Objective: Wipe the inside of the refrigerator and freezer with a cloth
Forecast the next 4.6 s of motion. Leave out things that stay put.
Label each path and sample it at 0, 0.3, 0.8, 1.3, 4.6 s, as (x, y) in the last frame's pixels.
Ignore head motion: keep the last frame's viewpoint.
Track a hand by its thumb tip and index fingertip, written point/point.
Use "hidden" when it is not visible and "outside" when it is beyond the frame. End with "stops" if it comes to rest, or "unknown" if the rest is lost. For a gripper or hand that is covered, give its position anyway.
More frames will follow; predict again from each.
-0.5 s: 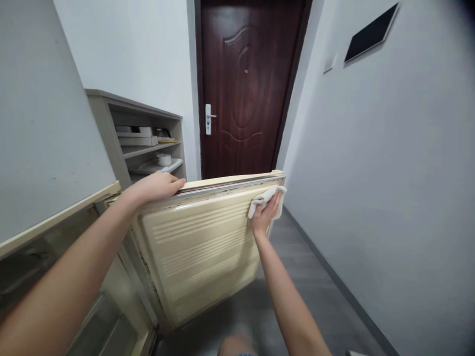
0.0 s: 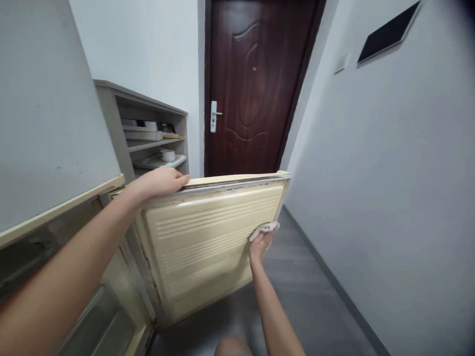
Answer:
white cleaning cloth: (264, 231) (218, 232) (216, 247) (259, 240) hidden
right hand: (264, 232)/(277, 225) (207, 239)/(225, 225) (209, 261)/(204, 245) (249, 246)/(264, 235) unknown

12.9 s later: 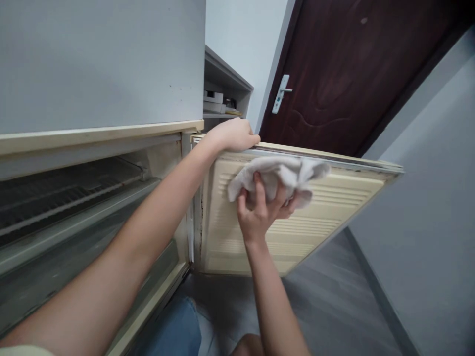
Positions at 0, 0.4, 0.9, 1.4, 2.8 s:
white cleaning cloth: (276, 177) (225, 203) (223, 206) (202, 265) (250, 145)
left hand: (258, 140)/(246, 151) (259, 141)/(244, 151) (256, 140)/(256, 143) unknown
right hand: (246, 192)/(256, 176) (211, 225)/(205, 213) (214, 233)/(205, 221) (216, 276)/(208, 275) (245, 161)/(248, 138)

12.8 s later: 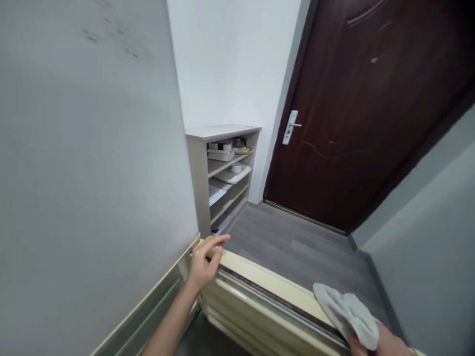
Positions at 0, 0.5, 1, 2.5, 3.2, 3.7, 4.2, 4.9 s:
white cleaning cloth: hidden (353, 339) (330, 355) hidden outside outside outside outside
cream freezer door: (275, 316) outside outside outside hidden hidden hidden hidden

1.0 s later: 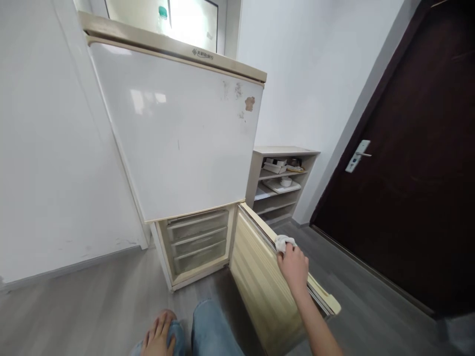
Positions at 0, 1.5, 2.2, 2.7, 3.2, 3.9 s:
white cleaning cloth: (284, 243) (287, 308) (291, 298) (258, 278) (256, 261) (248, 265)
cream freezer door: (267, 282) (250, 287) (240, 285) (238, 284) (233, 280) (229, 282)
left hand: (168, 337)/(169, 316) (153, 352)/(153, 328) outside/(133, 346) outside/(128, 354) unknown
right hand: (283, 252)/(286, 250) (283, 311)/(277, 297) (290, 294)/(288, 290) (251, 284)/(255, 273) (252, 264)/(256, 258) (244, 270)/(247, 260)

